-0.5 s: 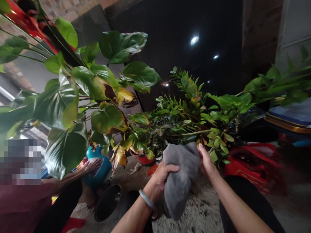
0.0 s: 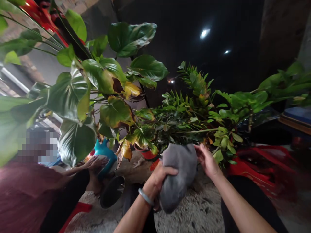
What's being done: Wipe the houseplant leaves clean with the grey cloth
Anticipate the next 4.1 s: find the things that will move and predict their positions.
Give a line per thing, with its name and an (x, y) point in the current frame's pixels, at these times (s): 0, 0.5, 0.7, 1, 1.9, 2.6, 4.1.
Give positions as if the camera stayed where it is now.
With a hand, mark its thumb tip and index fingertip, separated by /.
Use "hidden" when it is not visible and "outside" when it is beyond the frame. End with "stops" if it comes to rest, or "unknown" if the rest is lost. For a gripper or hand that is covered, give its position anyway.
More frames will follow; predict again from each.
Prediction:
grey cloth: (178, 172) (164, 166) (160, 169) (148, 149) (154, 166) (149, 152) (177, 169)
left hand: (179, 172)/(179, 163) (164, 165)/(163, 159) (160, 172)/(159, 164) (148, 149)/(145, 146) (153, 172)/(153, 166) (147, 155)/(146, 156) (177, 169)/(175, 160)
right hand: (200, 144)/(191, 146) (188, 146)/(181, 146) (185, 149)/(178, 150) (180, 149)/(175, 147) (187, 150)/(180, 149) (188, 149)/(180, 148) (203, 144)/(200, 145)

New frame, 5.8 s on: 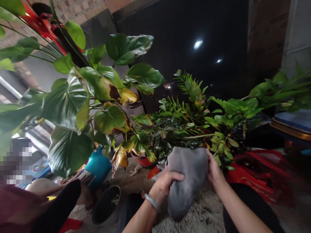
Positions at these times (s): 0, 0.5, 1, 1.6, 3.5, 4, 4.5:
grey cloth: (187, 176) (179, 161) (173, 148) (171, 157) (163, 188) (153, 165) (147, 147)
left hand: (185, 177)/(185, 166) (179, 159)/(178, 152) (173, 152)/(170, 144) (172, 162)/(169, 155) (159, 183)/(158, 178) (152, 166)/(150, 162) (146, 155)/(144, 152)
right hand: (204, 148)/(195, 151) (203, 149)/(194, 152) (202, 149)/(193, 152) (200, 150)/(191, 153) (186, 158)/(180, 156) (185, 158)/(179, 157) (187, 158)/(182, 156)

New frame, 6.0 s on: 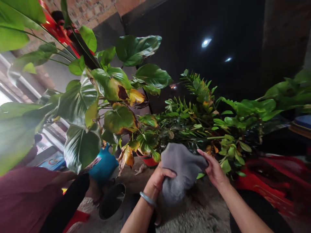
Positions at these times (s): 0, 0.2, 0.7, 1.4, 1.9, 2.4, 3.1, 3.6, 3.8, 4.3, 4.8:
grey cloth: (180, 169) (173, 136) (170, 147) (165, 148) (162, 178) (158, 172) (154, 161) (159, 165) (155, 149) (151, 151) (162, 153)
left hand: (174, 174)/(175, 162) (172, 145)/(170, 137) (169, 152)/(167, 144) (167, 151)/(165, 146) (157, 184)/(162, 173) (154, 172)/(155, 162) (152, 164)/(152, 161) (156, 168)/(158, 164) (155, 153)/(154, 152) (150, 157)/(150, 154) (161, 158)/(163, 155)
right hand: (203, 153)/(199, 151) (204, 154)/(198, 153) (205, 153)/(198, 155) (202, 155)/(197, 155) (198, 158)/(195, 157) (191, 155)/(187, 151) (193, 159)/(190, 157) (195, 158)/(191, 156) stops

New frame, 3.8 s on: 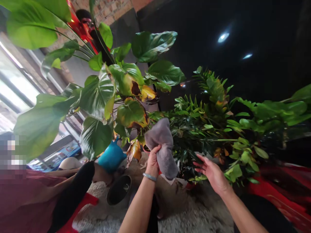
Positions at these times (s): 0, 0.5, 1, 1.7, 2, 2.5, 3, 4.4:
grey cloth: (162, 146) (158, 147) (169, 150) (185, 140) (189, 169) (188, 172) (188, 178) (158, 147)
left hand: (162, 150)/(161, 149) (157, 152)/(157, 150) (168, 155)/(170, 151) (185, 141)/(184, 138) (185, 165)/(187, 159) (188, 171)/(188, 163) (189, 173)/(189, 166) (158, 146)/(156, 144)
right hand: (203, 158)/(198, 156) (203, 158)/(197, 156) (205, 159)/(198, 157) (207, 155)/(201, 157) (208, 156)/(203, 158) (209, 157)/(203, 157) (209, 157)/(204, 159) (204, 160)/(199, 156)

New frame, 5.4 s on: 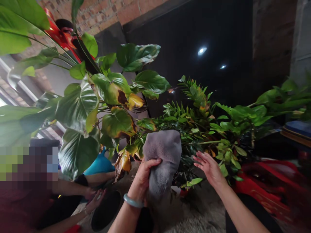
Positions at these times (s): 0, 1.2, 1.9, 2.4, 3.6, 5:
grey cloth: (163, 158) (165, 137) (177, 145) (151, 144) (153, 161) (179, 164)
left hand: (161, 161)/(158, 153) (165, 139)/(163, 134) (177, 147)/(175, 143) (152, 148)/(151, 147) (152, 160)/(150, 158) (175, 167)/(174, 158)
right hand: (201, 154)/(202, 153) (194, 164)/(190, 159) (206, 156)/(195, 159) (203, 156)/(192, 159) (190, 164)/(193, 162) (196, 167)/(194, 165)

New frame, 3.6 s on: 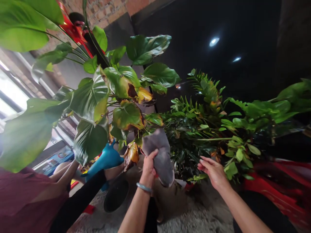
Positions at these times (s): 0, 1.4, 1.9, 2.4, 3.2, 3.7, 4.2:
grey cloth: (160, 154) (186, 158) (190, 177) (191, 179) (160, 143) (154, 153) (160, 171)
left hand: (159, 153)/(157, 152) (182, 160)/(182, 152) (188, 171)/(188, 163) (188, 178)/(188, 170) (160, 147)/(159, 144) (152, 153)/(152, 150) (157, 167)/(156, 165)
right hand: (197, 159)/(200, 157) (203, 162)/(202, 160) (210, 153)/(203, 155) (210, 152)/(202, 156) (206, 155)/(200, 156) (198, 158)/(198, 156) (192, 159)/(194, 156)

